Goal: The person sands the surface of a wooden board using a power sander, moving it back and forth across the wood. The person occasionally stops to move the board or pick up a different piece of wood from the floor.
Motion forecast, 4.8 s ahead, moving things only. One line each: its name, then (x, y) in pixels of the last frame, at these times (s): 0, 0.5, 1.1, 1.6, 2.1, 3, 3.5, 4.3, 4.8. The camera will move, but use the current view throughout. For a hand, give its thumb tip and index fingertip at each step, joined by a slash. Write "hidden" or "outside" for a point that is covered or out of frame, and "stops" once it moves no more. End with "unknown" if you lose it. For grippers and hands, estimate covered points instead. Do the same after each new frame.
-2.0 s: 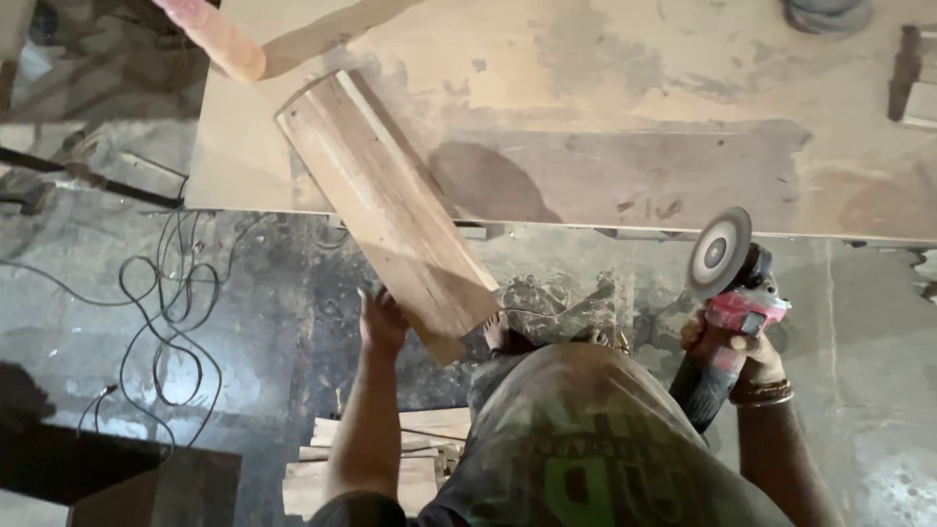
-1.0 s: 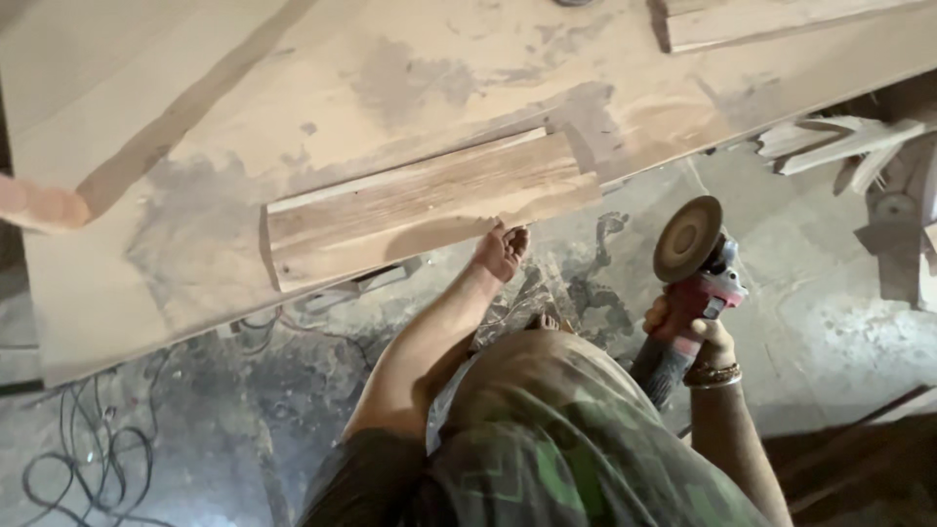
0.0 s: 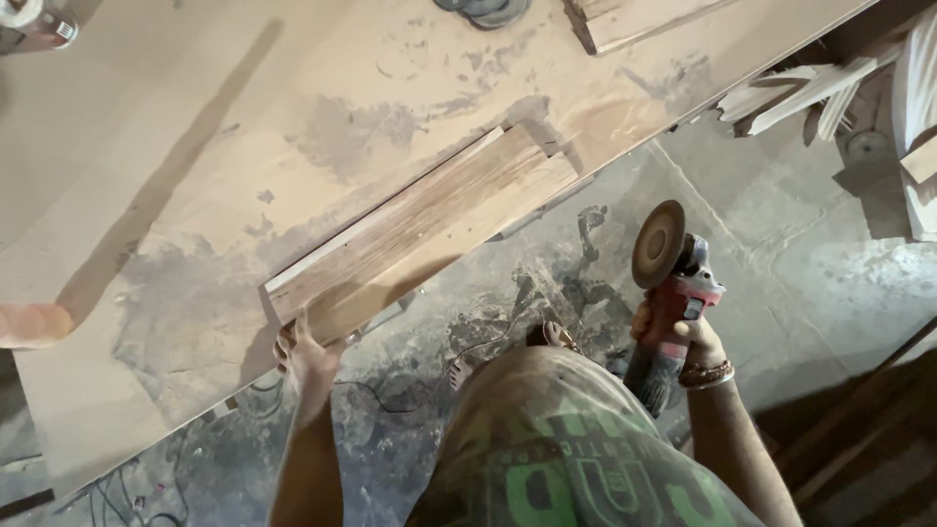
light wooden board: (422, 234) (426, 222) (426, 215) (422, 204) (432, 210) (422, 211) (435, 206) (420, 206) (415, 210)
red angle grinder with sanding disc: (674, 305) (667, 309) (671, 308) (699, 333) (699, 322) (658, 301) (686, 305) (741, 299) (728, 284)
left hand: (349, 342)/(300, 310) (334, 329)/(312, 295) (388, 265)/(360, 227) (441, 170)/(417, 151) (449, 179)/(418, 153) (450, 249)/(437, 213) (523, 216)/(515, 174) (573, 175)/(575, 139) (571, 168)/(572, 151)
right hand: (681, 328)/(650, 290) (675, 334)/(644, 297) (677, 334)/(649, 296) (695, 361)/(674, 321) (697, 351)/(675, 312) (658, 328)/(635, 291) (688, 328)/(662, 293) (741, 323)/(714, 288) (729, 308)/(699, 277)

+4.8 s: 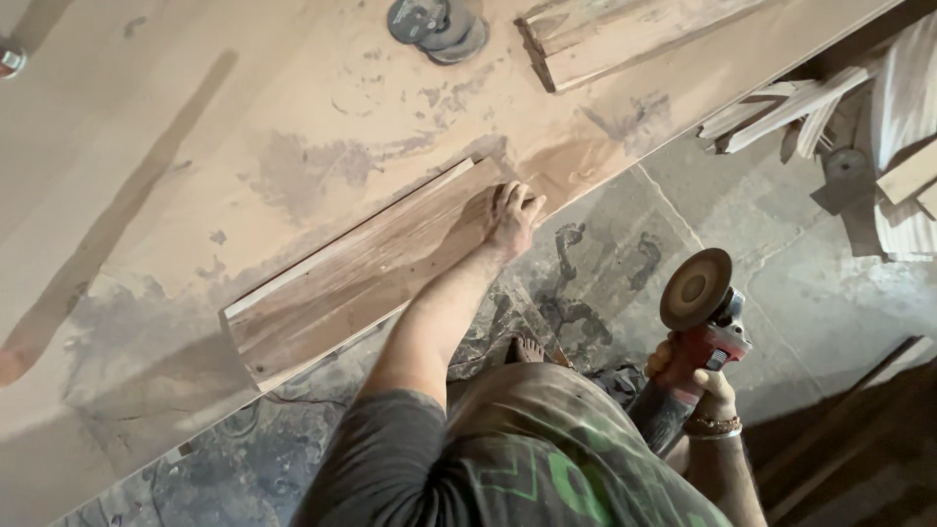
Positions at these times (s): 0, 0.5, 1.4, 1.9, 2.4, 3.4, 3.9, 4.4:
light wooden board: (381, 268) (379, 269) (337, 289) (337, 289) (371, 249) (390, 230) (387, 245) (406, 257)
red angle grinder with sanding disc: (700, 348) (701, 344) (584, 307) (485, 326) (543, 327) (606, 351) (654, 407) (625, 369)
left hand: (541, 217)/(543, 200) (538, 214)/(540, 199) (569, 399)/(543, 334) (378, 332)/(370, 323) (262, 318)/(257, 323) (390, 211)/(363, 184) (406, 199)/(389, 190) (368, 285)/(319, 256)
right hand: (700, 376)/(672, 338) (701, 374)/(672, 332) (558, 334)/(558, 305) (475, 343)/(472, 322) (529, 345)/(525, 323) (589, 371)/(594, 340) (632, 422)/(634, 392) (607, 388)/(610, 357)

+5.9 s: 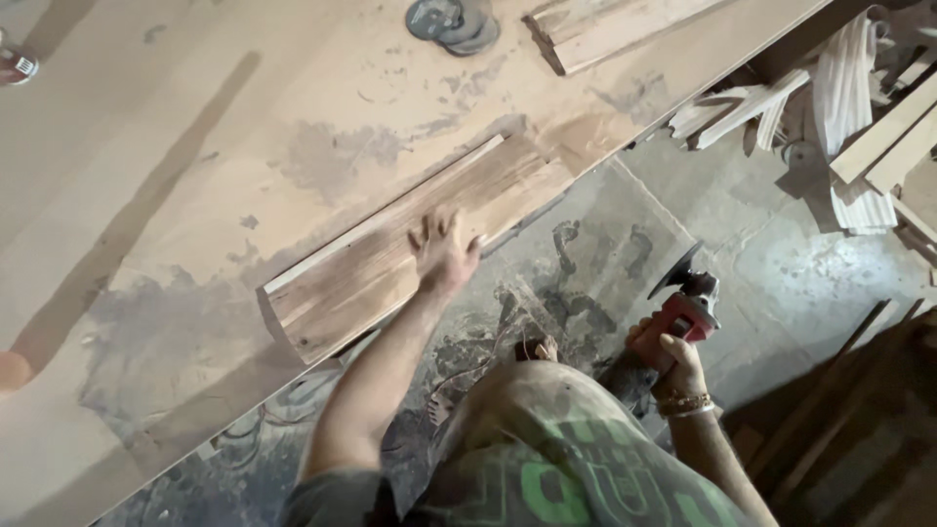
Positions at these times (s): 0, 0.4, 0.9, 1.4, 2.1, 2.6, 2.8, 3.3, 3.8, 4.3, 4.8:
red angle grinder with sanding disc: (676, 321) (653, 304) (551, 321) (398, 361) (442, 358) (495, 326) (510, 297) (437, 296) (392, 321) (347, 348) (311, 406)
left hand: (485, 239)/(458, 207) (496, 453)/(468, 412) outside (474, 425)/(450, 388) (521, 401)/(511, 378) (560, 389)/(551, 363) (560, 356)/(557, 334) (488, 347)/(486, 333) (451, 372)/(444, 351) (412, 392)/(404, 369) (388, 426)/(378, 402)
right hand: (665, 337)/(655, 314) (644, 327)/(631, 299) (550, 344)/(534, 318) (400, 399)/(395, 380) (433, 396)/(437, 357) (492, 354)/(502, 331) (497, 324)/(509, 305) (425, 326)/(438, 314) (387, 353)/(402, 337) (346, 382)/(361, 368) (323, 443)/(332, 421)

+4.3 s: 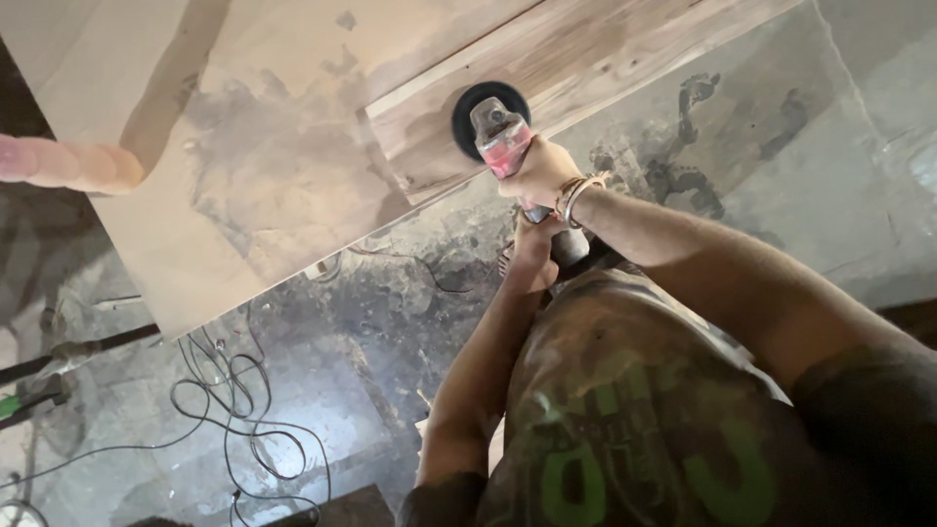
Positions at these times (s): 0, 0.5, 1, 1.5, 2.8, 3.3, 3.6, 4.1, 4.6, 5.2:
red angle grinder with sanding disc: (507, 151) (457, 206) (506, 230) (586, 204) (814, 124) (729, 140) (573, 166) (478, 204) (527, 202) (681, 154)
left hand: (569, 216)/(560, 192) (538, 245)/(524, 220) (585, 277)/(567, 249) (656, 273)/(646, 240) (889, 208)/(885, 183) (767, 225)/(756, 207) (642, 233)/(634, 205) (556, 249)/(538, 221) (606, 256)/(580, 225) (745, 232)/(727, 202)
right hand: (504, 187)/(518, 177) (468, 245)/(476, 227) (508, 263)/(508, 219) (579, 234)/(583, 195) (799, 160)/(804, 142) (712, 165)/(719, 144) (571, 201)/(575, 172) (480, 237)/(494, 230) (526, 233)/(528, 196) (678, 182)/(680, 143)

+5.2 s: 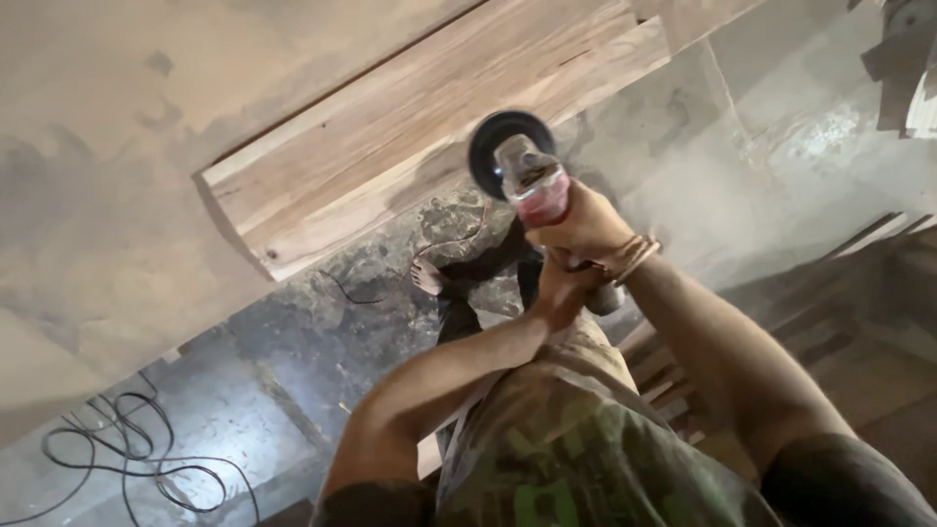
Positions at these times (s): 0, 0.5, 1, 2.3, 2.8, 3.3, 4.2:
red angle grinder with sanding disc: (539, 196) (634, 174) (668, 156) (552, 187) (625, 154) (676, 127) (322, 265)
left hand: (604, 272)/(590, 238) (693, 256)/(678, 227) (706, 248)/(695, 227) (629, 244)/(630, 228) (695, 229)/(688, 213) (709, 222)/(701, 194) (407, 302)/(423, 271)
right hand: (533, 237)/(536, 187) (625, 206)/(626, 166) (648, 188)/(653, 168) (558, 222)/(563, 178) (621, 193)/(623, 153) (665, 155)/(667, 134) (345, 310)/(343, 272)

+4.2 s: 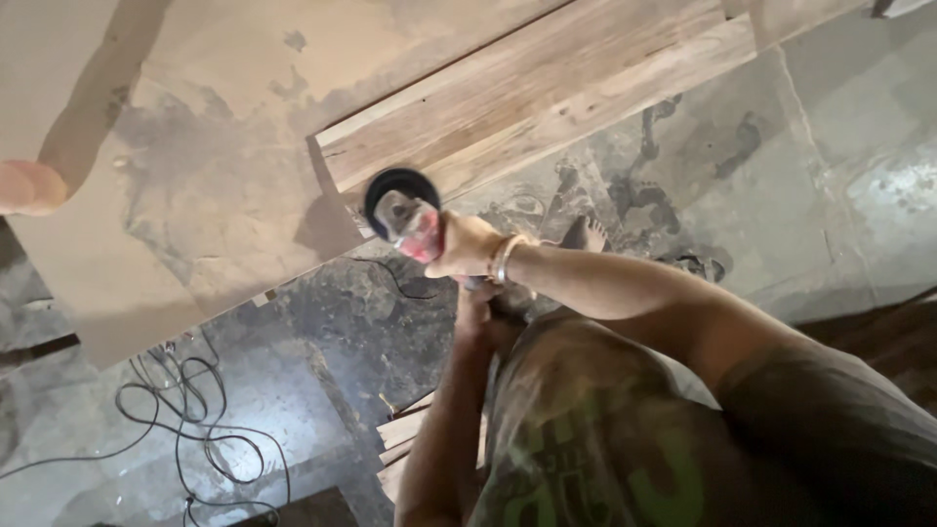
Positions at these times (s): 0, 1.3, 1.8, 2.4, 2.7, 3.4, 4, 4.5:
red angle grinder with sanding disc: (419, 234) (638, 153) (707, 125) (545, 158) (492, 164) (531, 183) (557, 162) (557, 192)
left hand: (490, 277)/(506, 253) (702, 237)/(700, 202) (749, 212)/(748, 189) (612, 231)/(606, 200) (577, 222)/(569, 203) (610, 230)/(591, 203) (625, 237)/(623, 214) (634, 250)/(614, 218)
right hand: (434, 278)/(434, 245) (628, 191)/(638, 168) (686, 160)/(690, 153) (538, 194)/(540, 175) (492, 203)/(492, 180) (535, 221)/(524, 196) (549, 196)/(549, 180) (547, 234)/(550, 220)

